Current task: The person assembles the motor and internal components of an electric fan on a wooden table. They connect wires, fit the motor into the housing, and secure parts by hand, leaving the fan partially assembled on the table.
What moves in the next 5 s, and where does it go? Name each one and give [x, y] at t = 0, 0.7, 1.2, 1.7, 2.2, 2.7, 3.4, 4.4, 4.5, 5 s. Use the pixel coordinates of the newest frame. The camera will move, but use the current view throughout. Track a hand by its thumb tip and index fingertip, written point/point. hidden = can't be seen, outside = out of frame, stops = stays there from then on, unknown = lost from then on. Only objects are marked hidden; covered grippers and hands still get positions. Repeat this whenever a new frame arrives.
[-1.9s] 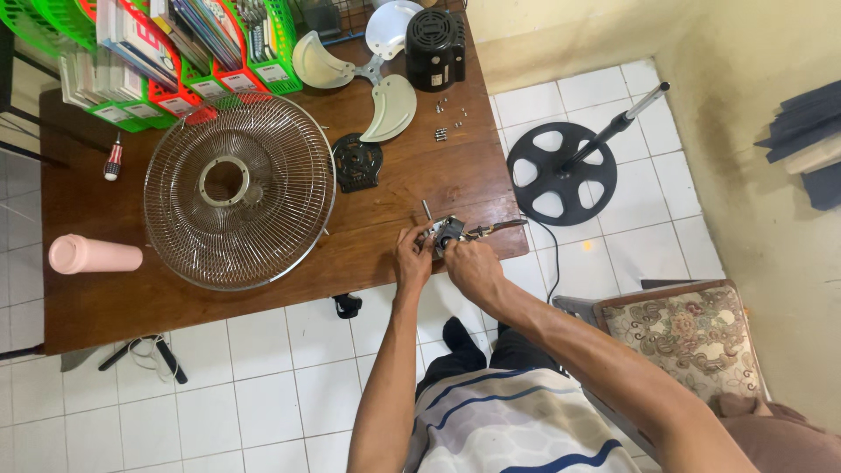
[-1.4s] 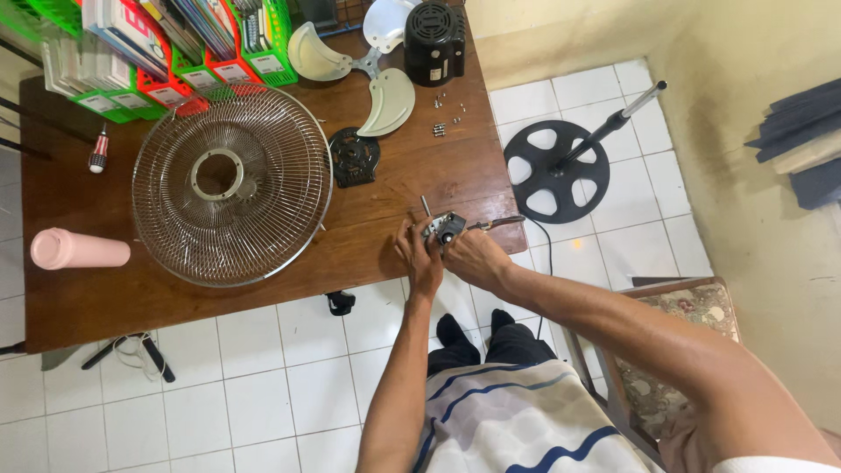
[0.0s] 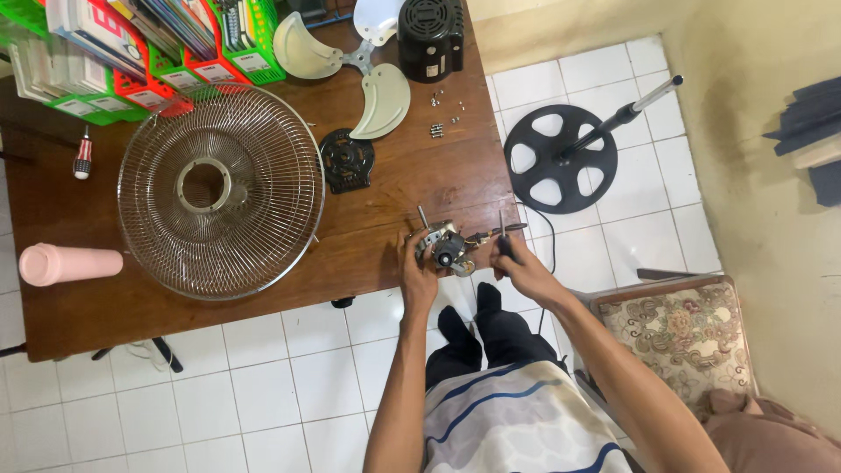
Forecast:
black-handled screwdriver: [503, 239] [455, 210] [453, 209] [452, 214] [483, 245] [465, 283] hidden hidden hidden hidden
right hand: [493, 257]/[493, 256] [445, 230]/[445, 223] [443, 231]/[444, 223] [444, 233]/[447, 225] [483, 256]/[482, 240] [471, 294]/[466, 278] [459, 278]/[457, 270] [463, 273]/[459, 261] [462, 273]/[458, 260] [458, 275]/[463, 272]

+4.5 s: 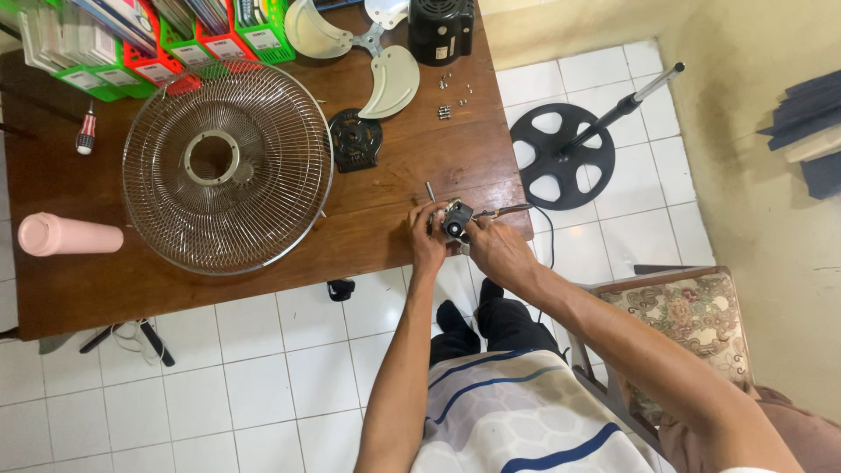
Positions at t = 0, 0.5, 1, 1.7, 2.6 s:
black-handled screwdriver: hidden hidden hidden [489, 257] [523, 247]
left hand: [441, 211]/[445, 207] [439, 210]/[444, 206] [437, 212]/[441, 208] [428, 215]/[438, 205] [413, 232]/[404, 215]
right hand: [477, 242]/[473, 230] [472, 247]/[477, 244] [464, 247]/[469, 247] [490, 267]/[497, 264] [527, 262]/[512, 254]

